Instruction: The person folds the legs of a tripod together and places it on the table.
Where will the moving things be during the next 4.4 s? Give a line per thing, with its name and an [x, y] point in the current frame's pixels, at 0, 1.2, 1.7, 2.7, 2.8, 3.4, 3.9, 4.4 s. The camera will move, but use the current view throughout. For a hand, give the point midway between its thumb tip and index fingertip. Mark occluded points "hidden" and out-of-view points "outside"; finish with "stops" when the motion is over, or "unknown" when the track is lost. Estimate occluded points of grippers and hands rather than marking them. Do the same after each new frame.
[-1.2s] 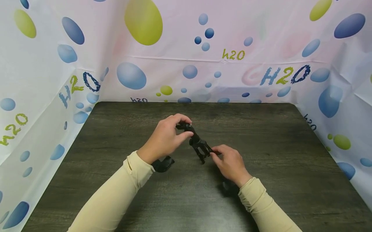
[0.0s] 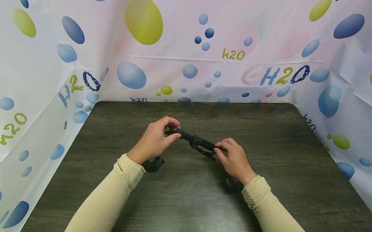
black mini tripod: [196, 141] [196, 145] [196, 147] [198, 149] [198, 149] [197, 150] stops
left hand: [180, 132] [175, 140] [175, 143] [176, 148] [176, 148] [176, 150] stops

